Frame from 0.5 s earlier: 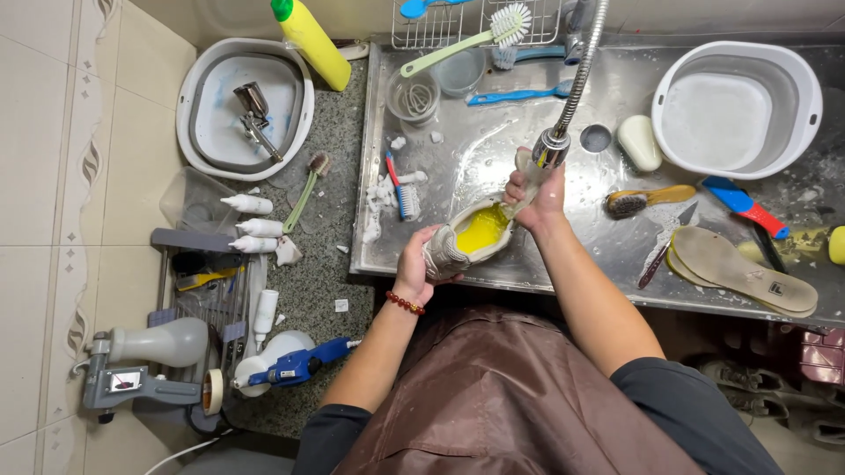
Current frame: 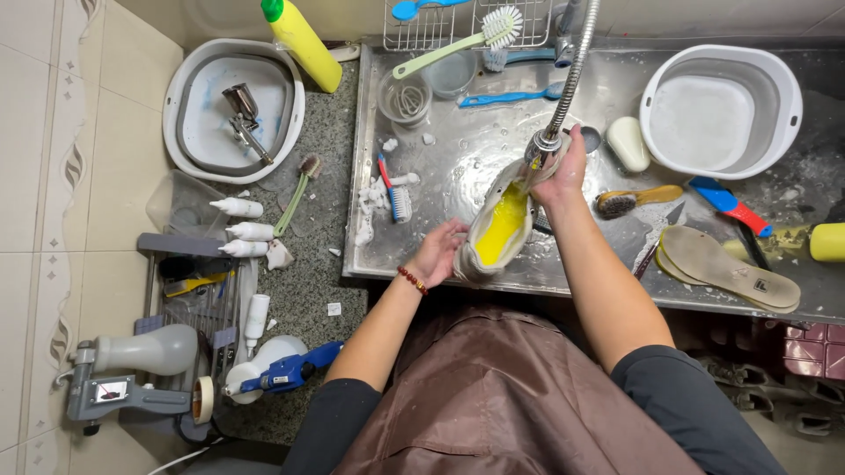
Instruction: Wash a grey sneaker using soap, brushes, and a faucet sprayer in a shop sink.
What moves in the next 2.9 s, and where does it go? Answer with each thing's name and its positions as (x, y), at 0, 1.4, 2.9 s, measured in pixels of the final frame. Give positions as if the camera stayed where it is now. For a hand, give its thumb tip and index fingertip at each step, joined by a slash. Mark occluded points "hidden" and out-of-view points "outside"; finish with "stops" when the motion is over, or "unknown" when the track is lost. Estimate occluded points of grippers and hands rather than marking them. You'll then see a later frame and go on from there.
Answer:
grey sneaker: (499, 227) (506, 189) (509, 188)
left hand: (456, 224)/(472, 224) (481, 159)/(510, 158) (487, 177)/(503, 171)
right hand: (574, 124)/(550, 135) (508, 202)/(496, 179) (543, 153)/(515, 149)

